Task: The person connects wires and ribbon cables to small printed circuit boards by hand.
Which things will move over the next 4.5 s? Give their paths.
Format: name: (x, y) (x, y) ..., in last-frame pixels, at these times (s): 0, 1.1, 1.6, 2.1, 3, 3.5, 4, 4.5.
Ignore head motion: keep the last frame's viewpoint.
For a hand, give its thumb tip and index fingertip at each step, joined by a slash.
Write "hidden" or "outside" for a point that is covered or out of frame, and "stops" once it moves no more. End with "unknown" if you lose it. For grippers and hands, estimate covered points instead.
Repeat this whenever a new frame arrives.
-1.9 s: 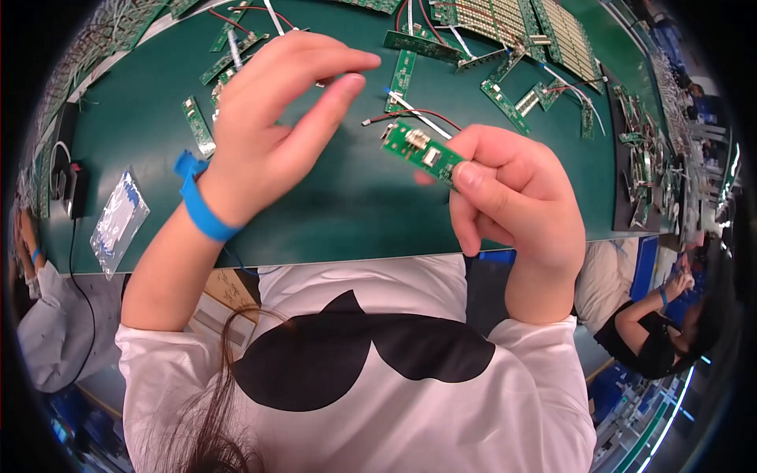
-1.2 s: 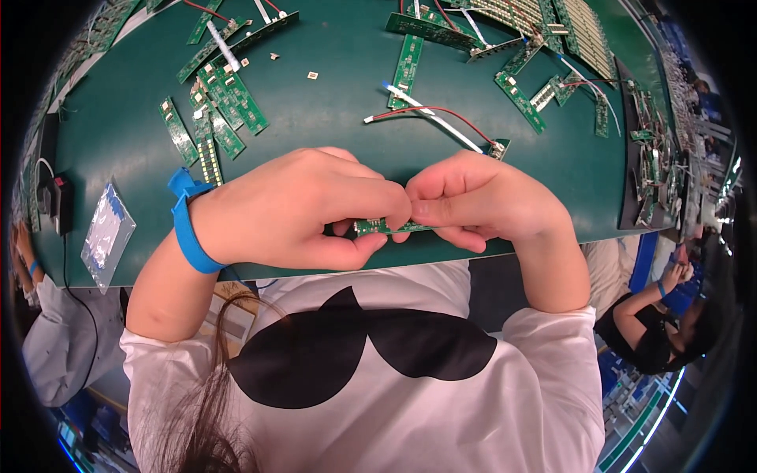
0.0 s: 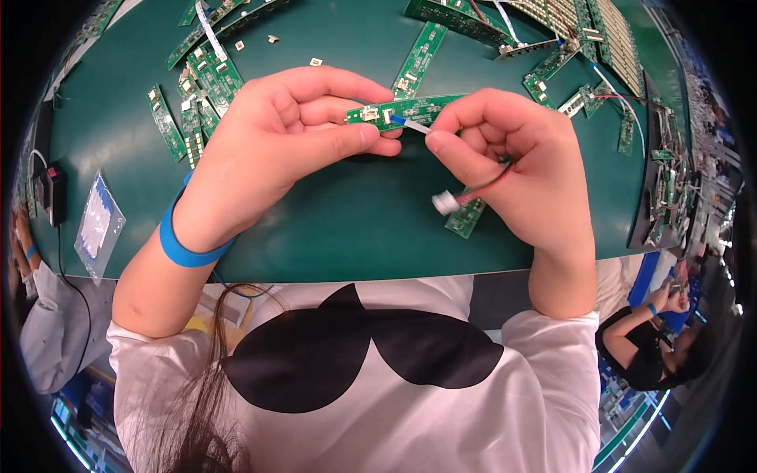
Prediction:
green circuit board with white sockets: (408, 112) (407, 122) (407, 129) (407, 138) (406, 141) stops
green circuit board with ribbon cable and red-black wires: (468, 214) (459, 212) (455, 219) (452, 223) (455, 223) (455, 221) (454, 222) (449, 227)
left hand: (362, 130)/(385, 96) (367, 134)/(393, 100) (370, 141)/(399, 108) (373, 148)/(403, 118) (372, 151)/(398, 120) stops
right hand: (435, 143)/(441, 139) (428, 135)/(435, 133) (420, 142)/(430, 144) (422, 149)/(433, 151) (422, 150)/(433, 152) (424, 155)/(435, 157) (421, 152)/(429, 156) (419, 153)/(427, 157)

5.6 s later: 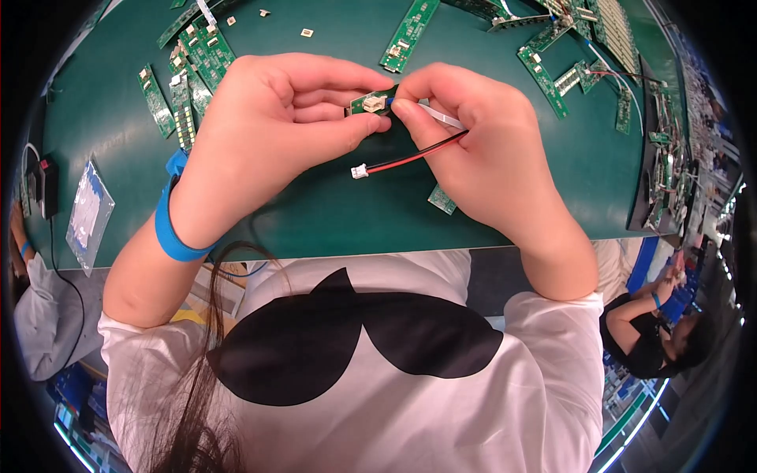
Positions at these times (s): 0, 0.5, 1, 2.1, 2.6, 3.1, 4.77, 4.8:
green circuit board with white sockets: (381, 102) (376, 90) (360, 91) (377, 76) (398, 96) (387, 94) (365, 110) (367, 113)
green circuit board with ribbon cable and red-black wires: (442, 199) (442, 201) hidden (433, 148) (453, 174) (426, 153) hidden hidden
left hand: (352, 125)/(372, 88) (366, 106)/(374, 75) (363, 102)/(367, 80) (349, 111)/(377, 50) (357, 138)/(384, 57) (334, 94)/(371, 64) (384, 192)/(399, 68) (384, 194)/(399, 69)
right hand: (413, 107)/(420, 114) (403, 100)/(416, 108) (390, 110)/(412, 113) (444, 60)/(438, 79) (565, 33)/(494, 18) (527, 121)/(478, 80) (422, 126)/(427, 105) (420, 131)/(425, 109)

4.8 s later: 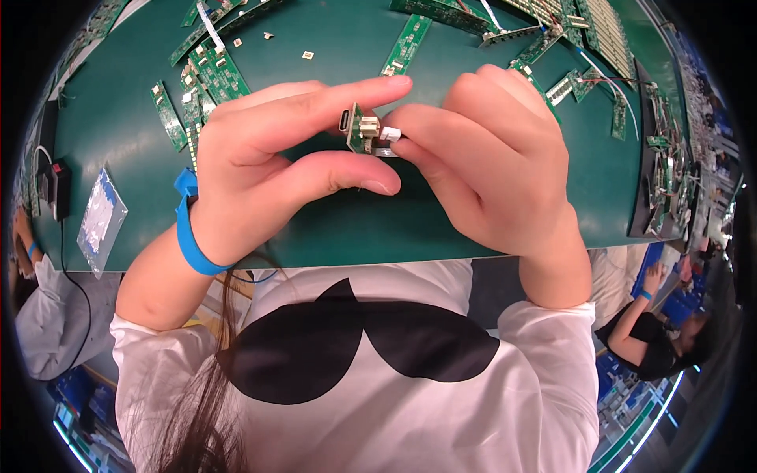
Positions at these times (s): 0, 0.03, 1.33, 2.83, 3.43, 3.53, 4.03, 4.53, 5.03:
green circuit board with white sockets: (360, 130) (361, 133) (537, 177) hidden hidden hidden hidden hidden hidden
green circuit board with white sockets: (406, 46) (406, 46) (406, 46) (406, 46) (428, 51) (436, 50) (425, 30) (425, 30) (411, 58)
green circuit board with ribbon cable and red-black wires: (536, 48) (536, 48) (536, 48) (536, 48) (590, 60) (623, 65) (500, 160) (481, 236) (518, 191)
left hand: (377, 204)/(390, 91) (378, 206)/(389, 91) (307, 82)/(334, 39) (345, 79)/(358, 75) (410, 96)/(421, 59) (408, 95)/(429, 59) (437, 57)/(459, 64) (467, 177)/(471, 155) (376, 69)/(367, 53)
right hand: (412, 143)/(414, 124) (411, 148)/(413, 128) (611, 95)/(577, 105) (671, 182)/(677, 191) (535, 46)/(542, 69) (558, 50)/(559, 65) (451, 158)/(469, 180) (465, 67)/(431, 86) (485, 50)/(477, 69)

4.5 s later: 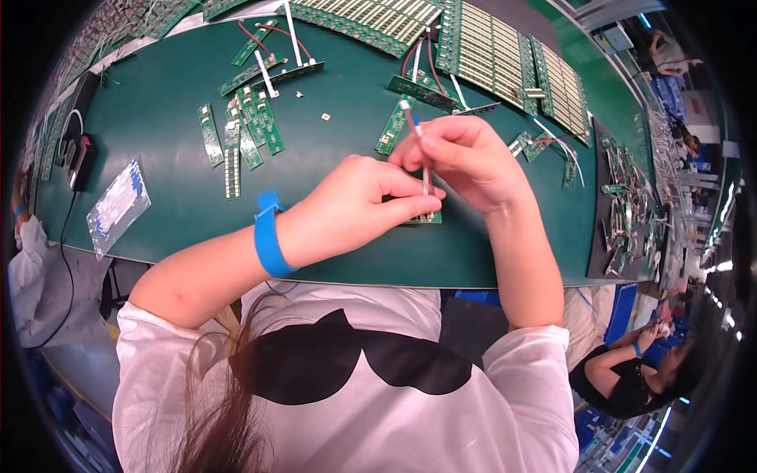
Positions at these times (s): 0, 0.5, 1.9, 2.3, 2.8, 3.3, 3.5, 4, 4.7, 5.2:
green circuit board with white sockets: (393, 127) (396, 128) (377, 116) (377, 101) (383, 101) (396, 145) (396, 148) (405, 146) (396, 156) (400, 156)
green circuit board with ribbon cable and red-black wires: (421, 218) (449, 215) (424, 206) (419, 193) (421, 197) (421, 193) (431, 196) (423, 197) (417, 209) (418, 212)
left hand: (427, 212)/(432, 199) (371, 133)/(366, 121) (356, 133)/(359, 116) (348, 117)/(356, 103) (347, 109)/(357, 97) (368, 155)/(382, 139) (373, 163)/(386, 139) (377, 162)/(387, 140) (378, 162)/(393, 144) (381, 159)/(396, 141)
right hand: (428, 136)/(406, 148) (449, 122)/(443, 137) (427, 148)/(436, 156) (442, 148)/(424, 145) (449, 131)/(428, 134) (442, 145)/(435, 164) (430, 157)/(417, 148) (430, 158)/(426, 144) (422, 162)/(420, 150) (421, 163)/(422, 159)

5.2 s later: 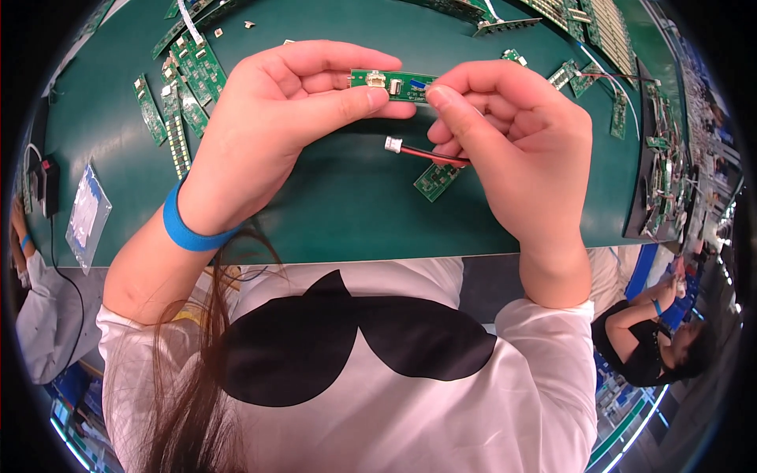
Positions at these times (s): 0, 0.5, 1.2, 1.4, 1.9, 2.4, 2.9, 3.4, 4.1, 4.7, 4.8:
green circuit board with white sockets: (402, 86) (406, 89) (407, 96) (407, 97) (402, 101) (401, 105) (402, 103) (396, 103) stops
green circuit board with ribbon cable and red-black wires: (439, 177) (433, 186) (437, 184) (437, 185) (434, 187) (439, 189) (441, 192) (436, 196) stops
left hand: (373, 92)/(397, 63) (377, 97)/(403, 68) (381, 104)/(405, 73) (381, 105)/(407, 75) (379, 108)/(404, 81) stops
right hand: (440, 95)/(441, 88) (433, 101)/(435, 99) (428, 106)/(430, 108) (429, 107)/(431, 110) (424, 108)/(430, 109) (425, 112)/(428, 112) (425, 111)/(429, 115) (422, 108)/(428, 112) (425, 112)/(428, 112) (415, 105)/(425, 107) (416, 105)/(426, 108)

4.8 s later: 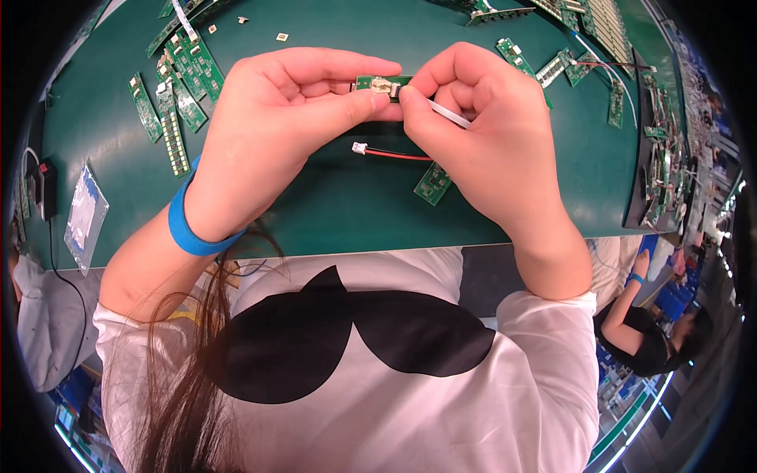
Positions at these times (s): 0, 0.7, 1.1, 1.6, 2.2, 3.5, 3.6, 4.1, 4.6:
green circuit board with white sockets: (390, 88) (410, 99) (404, 97) (389, 80) (368, 75) (326, 33) (329, 45) (382, 114) (384, 119)
green circuit board with ribbon cable and red-black wires: (434, 183) (439, 177) (434, 184) (431, 186) (426, 193) (378, 94) (460, 150) (458, 147) (448, 130)
left hand: (372, 99)/(394, 68) (371, 100)/(399, 76) (370, 103)/(399, 76) (370, 92)/(402, 69) (378, 88)/(383, 76) (278, 21)/outside (293, 38)/outside (372, 132)/(402, 64) (371, 139)/(397, 71)
right hand: (413, 94)/(423, 96) (413, 105)/(415, 91) (401, 109)/(415, 117) (404, 99)/(417, 107) (388, 93)/(404, 115) (631, 48)/(552, 98) (640, 50)/(557, 86) (430, 95)/(439, 90) (426, 106)/(438, 90)

